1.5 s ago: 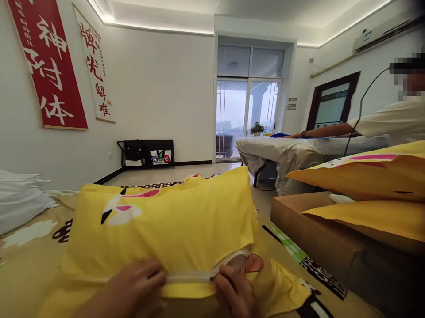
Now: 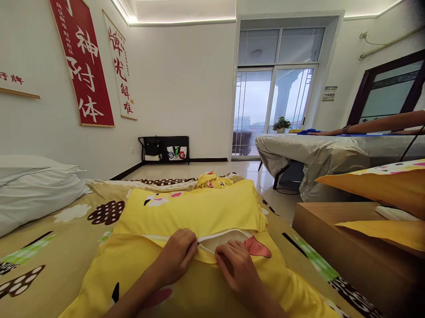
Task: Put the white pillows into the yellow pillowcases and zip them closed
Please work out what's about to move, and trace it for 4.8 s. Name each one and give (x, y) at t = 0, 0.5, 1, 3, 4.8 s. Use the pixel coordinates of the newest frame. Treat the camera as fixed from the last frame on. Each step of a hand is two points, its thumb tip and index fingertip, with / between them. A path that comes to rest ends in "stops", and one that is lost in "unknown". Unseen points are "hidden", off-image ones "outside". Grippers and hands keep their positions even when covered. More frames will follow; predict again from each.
pillow in yellow pillowcase: (189, 246) (188, 245) (186, 245) (179, 270) (164, 250)
left hand: (196, 242)/(193, 253) (196, 248)/(193, 260) (190, 248)/(187, 261) unknown
right hand: (217, 255)/(217, 260) (203, 259)/(198, 260) (206, 268)/(212, 281) outside (292, 285)/(286, 287)

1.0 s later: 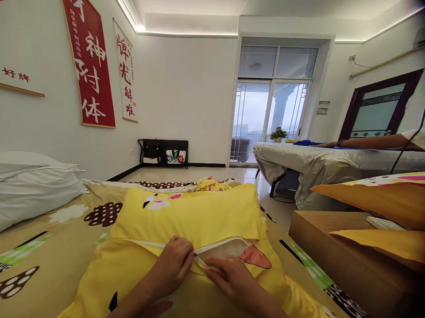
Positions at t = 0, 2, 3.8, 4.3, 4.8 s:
pillow in yellow pillowcase: (188, 247) (181, 272) (164, 253) (189, 248) (189, 240)
right hand: (208, 270)/(214, 284) outside (290, 290)/(284, 292) (253, 236)/(252, 228) (241, 197)/(240, 188)

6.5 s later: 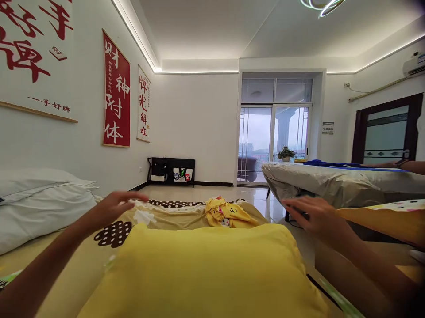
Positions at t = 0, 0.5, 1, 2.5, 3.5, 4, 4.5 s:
pillow in yellow pillowcase: (206, 278) (203, 306) (202, 304) (192, 289) (200, 302) stops
left hand: (134, 200)/(145, 200) (159, 253)/(160, 246) (124, 247)/(123, 257) unknown
right hand: (286, 211)/(280, 205) (262, 275)/(257, 259) (279, 257)/(279, 267) (235, 236)/(234, 238) (269, 296)/(266, 273) unknown

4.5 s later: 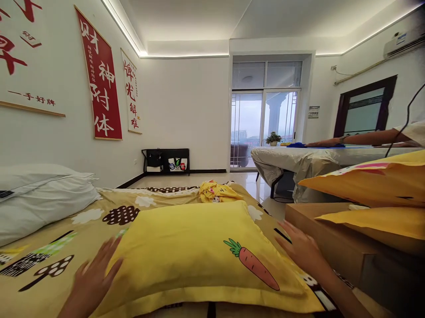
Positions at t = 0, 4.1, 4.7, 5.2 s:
yellow rabbit-print pillowcase: (224, 193) (223, 172) (231, 196) (272, 195)
left hand: (117, 258)/(119, 238) (194, 254)/(199, 246) (215, 223)/(203, 204) (200, 206)/(204, 204)
right hand: (278, 234)/(276, 223) (231, 143)/(232, 141) (238, 120)/(236, 106) (272, 103)/(271, 90)

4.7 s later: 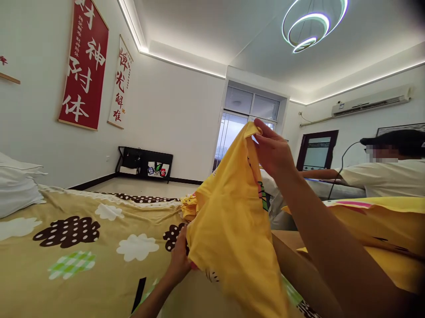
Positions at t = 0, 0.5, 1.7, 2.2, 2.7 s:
yellow rabbit-print pillowcase: (236, 230) (295, 238) (169, 243) (167, 258) (173, 258)
left hand: (199, 253)/(186, 225) (184, 229)/(189, 226) outside (50, 158)/(49, 167) unknown
right hand: (254, 136)/(254, 120) (298, 126)/(295, 112) (282, 178)/(273, 171) (276, 181)/(277, 183) (230, 213)/(230, 211)

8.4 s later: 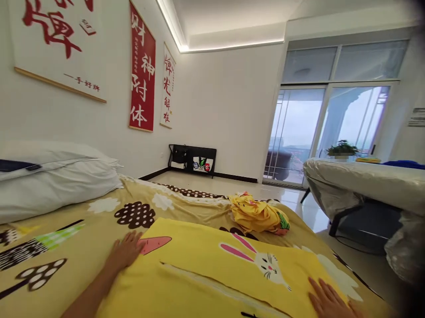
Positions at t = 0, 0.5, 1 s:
yellow rabbit-print pillowcase: (216, 283) (200, 273) (200, 273)
left hand: (141, 245)/(140, 235) (19, 269)/(17, 262) (23, 262)/(19, 254)

